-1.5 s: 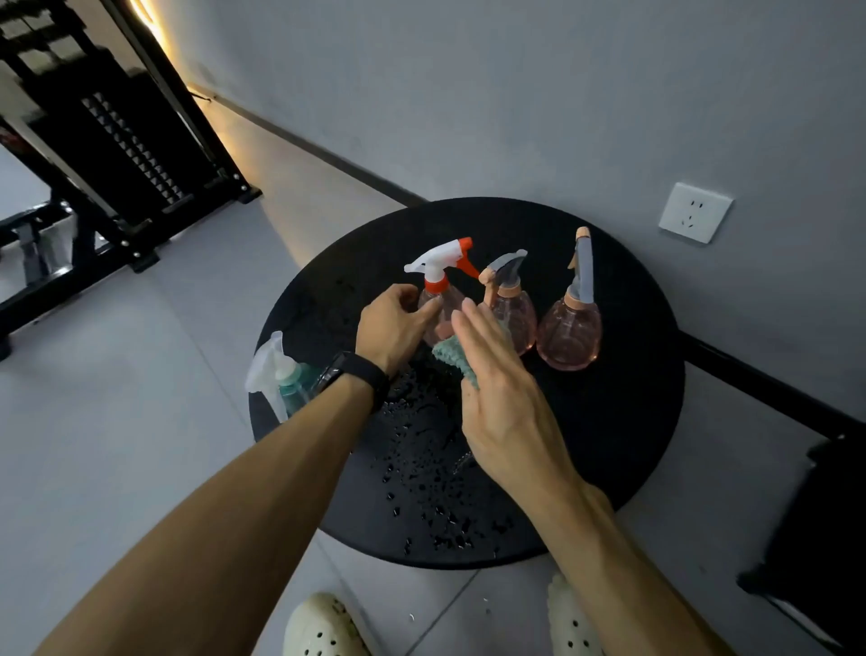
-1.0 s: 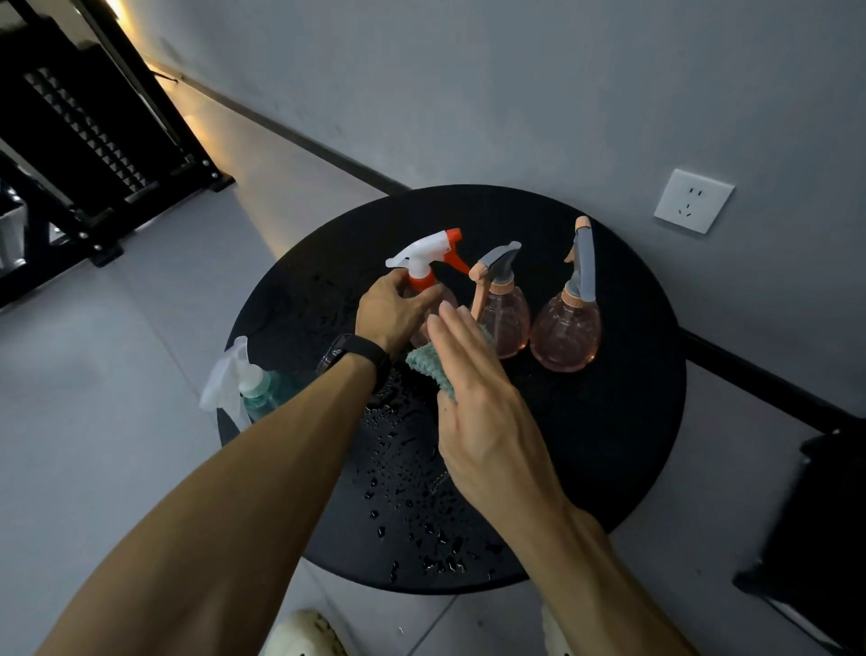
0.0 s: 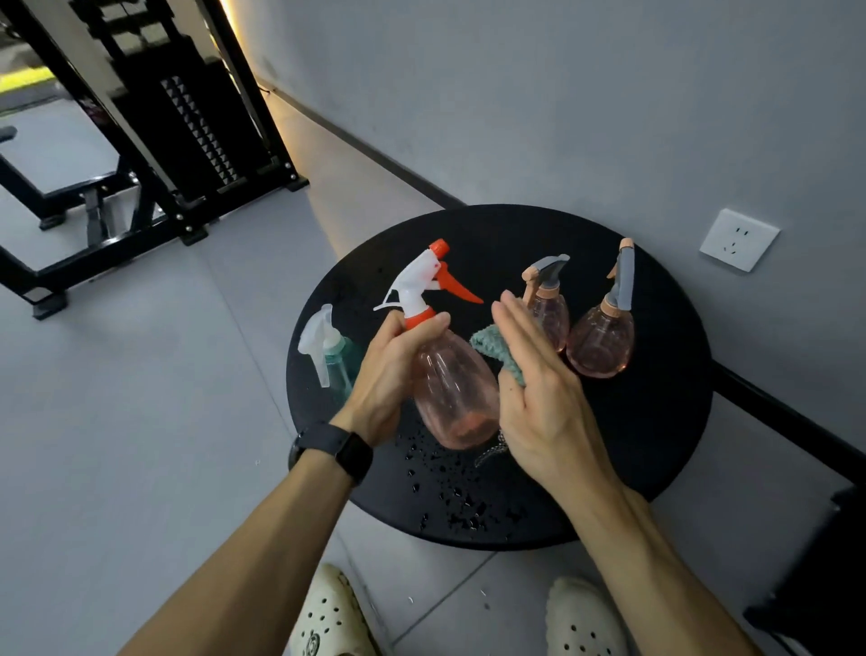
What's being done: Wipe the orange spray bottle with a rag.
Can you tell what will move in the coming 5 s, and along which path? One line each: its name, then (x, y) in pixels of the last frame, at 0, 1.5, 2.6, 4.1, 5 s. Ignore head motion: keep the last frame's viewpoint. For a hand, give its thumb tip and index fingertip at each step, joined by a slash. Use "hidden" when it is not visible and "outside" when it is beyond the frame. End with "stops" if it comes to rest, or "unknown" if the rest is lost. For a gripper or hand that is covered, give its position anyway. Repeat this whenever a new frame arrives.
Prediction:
clear spray bottle with orange and white trigger: (441, 363) (442, 389) (449, 372) stops
green rag: (497, 349) (437, 399) (448, 370) (442, 371) (455, 359)
left hand: (452, 318)/(439, 326) (444, 339)/(471, 370) (432, 339)/(483, 368) (435, 338)/(480, 349) (445, 337)/(481, 352)
right hand: (504, 367)/(499, 295) (420, 404)/(438, 338) (407, 420)/(458, 316) (430, 374)/(451, 320) (444, 360)/(457, 306)

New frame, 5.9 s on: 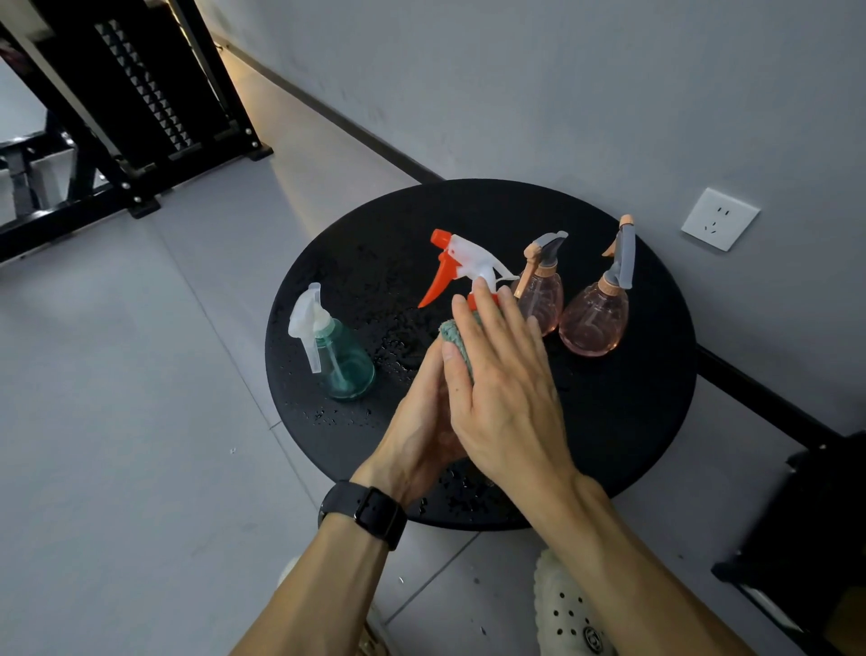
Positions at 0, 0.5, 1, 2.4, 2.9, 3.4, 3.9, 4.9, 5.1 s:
clear spray bottle with orange and white trigger: (474, 354) (457, 342) (465, 358) (465, 347) (446, 336) (462, 347) (439, 329) (430, 326) (445, 340)
green rag: (455, 341) (440, 350) (463, 331) (477, 319) (454, 336) (473, 316) (445, 336) (440, 337) (471, 316)
left hand: (451, 331)/(504, 339) (435, 325)/(495, 335) (452, 328)/(502, 338) (458, 326)/(491, 328) (435, 311)/(472, 315) (453, 330)/(495, 337) (419, 324)/(460, 317) (413, 313)/(463, 318) (427, 323)/(483, 351)
right hand: (454, 343)/(463, 294) (441, 354)/(451, 300) (459, 334)/(477, 281) (470, 327)/(492, 273) (448, 348)/(476, 288) (468, 323)/(493, 269) (441, 345)/(469, 284) (435, 346)/(457, 287) (470, 320)/(479, 271)

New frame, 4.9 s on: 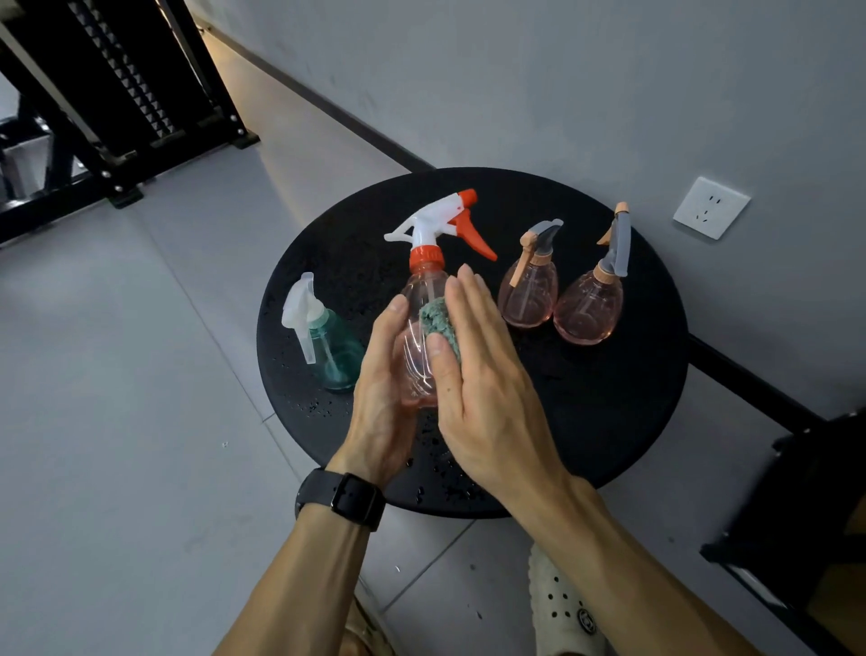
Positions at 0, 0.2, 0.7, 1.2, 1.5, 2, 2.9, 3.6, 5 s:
clear spray bottle with orange and white trigger: (428, 314) (443, 328) (424, 312) (451, 337) (435, 335) (468, 351) (445, 355) (418, 320) (430, 320)
green rag: (438, 325) (470, 304) (450, 322) (464, 308) (455, 322) (487, 305) (458, 322) (468, 322) (464, 309)
left hand: (410, 301)/(460, 305) (424, 311)/(481, 339) (402, 293)/(444, 294) (448, 306)/(487, 321) (422, 313)/(458, 332) (482, 327)/(487, 338) (450, 329)/(478, 352) (410, 282)/(450, 301) (415, 284)/(491, 286)
right hand: (433, 334)/(455, 274) (468, 307)/(477, 257) (441, 334)/(461, 276) (460, 314)/(470, 262) (450, 331)/(462, 281) (482, 307)/(488, 264) (456, 330)/(451, 274) (464, 325)/(466, 275) (466, 317)/(485, 256)

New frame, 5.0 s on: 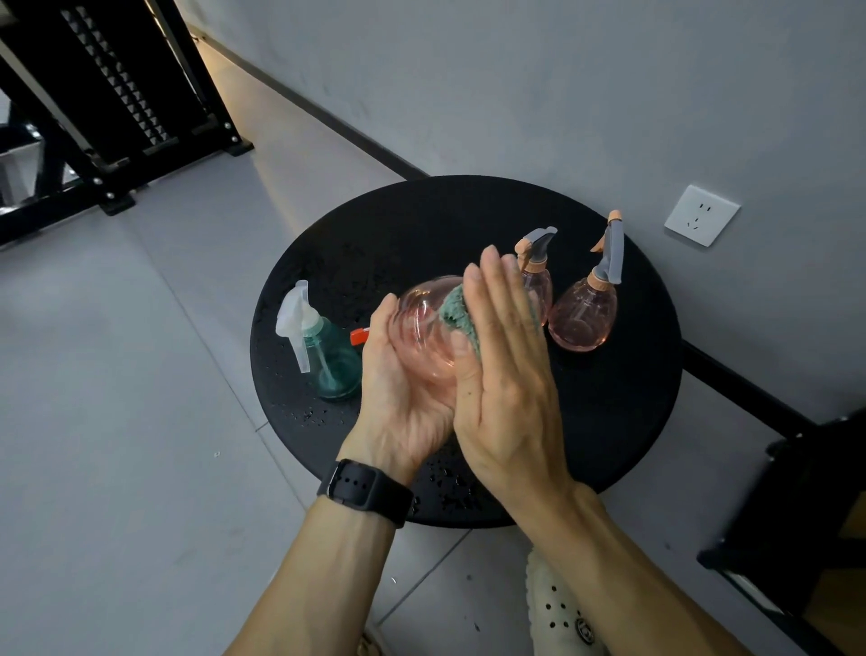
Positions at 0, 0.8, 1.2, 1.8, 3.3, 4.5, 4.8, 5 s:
clear spray bottle with orange and white trigger: (426, 329) (427, 329) (433, 343) (453, 350) (466, 388) (454, 383) (454, 377) (460, 374)
green rag: (460, 318) (456, 324) (509, 309) (520, 307) (483, 317) (467, 338) (481, 325) (514, 298)
left hand: (410, 292)/(487, 294) (415, 289)/(487, 298) (410, 288)/(468, 307) (451, 291)/(477, 325) (489, 345)/(498, 337) (454, 332)/(476, 334) (466, 326)/(473, 324) (463, 321)/(472, 317)
right hand: (462, 326)/(481, 265) (461, 328)/(475, 264) (503, 303)/(494, 262) (525, 286)/(504, 266) (482, 318)/(493, 260) (457, 336)/(449, 287) (471, 324)/(470, 269) (505, 297)/(516, 243)

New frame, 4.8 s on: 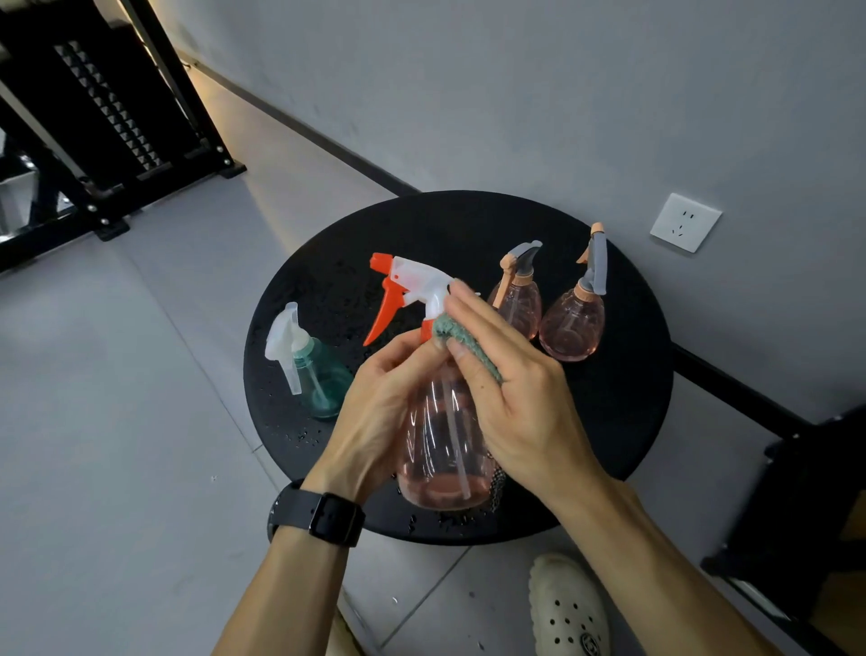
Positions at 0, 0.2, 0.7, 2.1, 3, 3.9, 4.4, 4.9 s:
clear spray bottle with orange and white trigger: (441, 395) (447, 392) (458, 410) (442, 412) (444, 409) (449, 442) (446, 446) (445, 438)
green rag: (464, 344) (495, 316) (468, 325) (467, 344) (496, 327) (460, 345) (456, 350) (509, 326)
left hand: (450, 345)/(459, 342) (447, 340)/(457, 335) (485, 381)/(486, 381) (445, 355)/(442, 378) (472, 379)/(466, 347) (458, 374)/(479, 362) (455, 378)/(481, 370) (473, 371)/(459, 371)
right hand: (455, 343)/(452, 288) (486, 316)/(495, 262) (468, 325)/(472, 271) (467, 349)/(465, 303) (495, 333)/(498, 284) (467, 347)/(461, 293) (466, 342)/(456, 301) (509, 316)/(503, 281)

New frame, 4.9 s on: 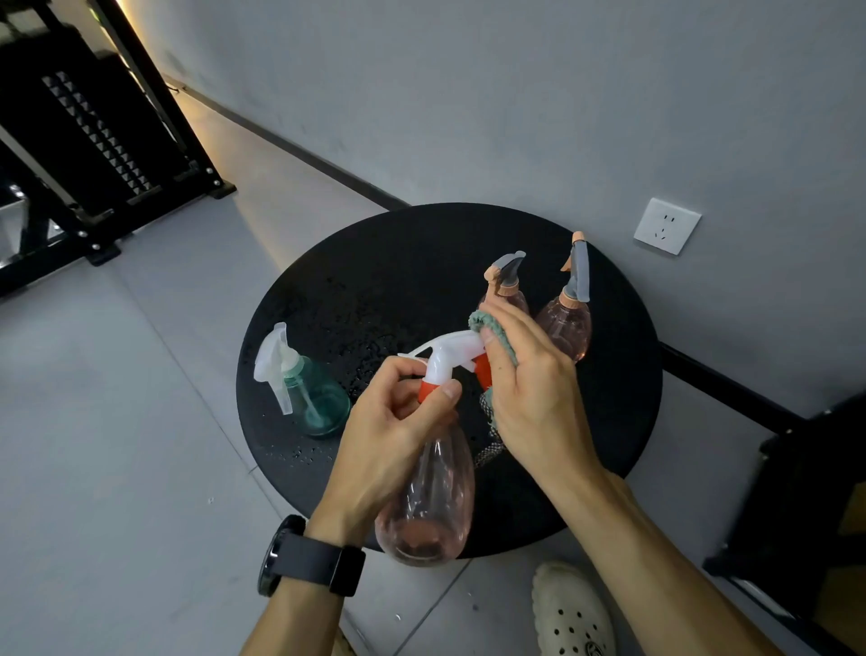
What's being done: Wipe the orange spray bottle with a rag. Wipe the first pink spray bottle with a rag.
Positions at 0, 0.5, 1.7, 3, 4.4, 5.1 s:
clear spray bottle with orange and white trigger: (433, 453) (419, 432) (403, 410) (365, 391) (402, 376) (402, 376)
green rag: (492, 338) (468, 351) (458, 367) (481, 352) (498, 356) (578, 337)
left hand: (459, 385)/(445, 385) (403, 356)/(409, 365) (375, 338)/(388, 349) (352, 342)/(345, 343) (424, 335)/(418, 316) (510, 281)/(496, 269)
right hand: (491, 329)/(484, 294) (460, 347)/(457, 307) (455, 363)/(446, 328) (477, 350)/(473, 320) (501, 365)/(508, 312) (579, 338)/(591, 294)

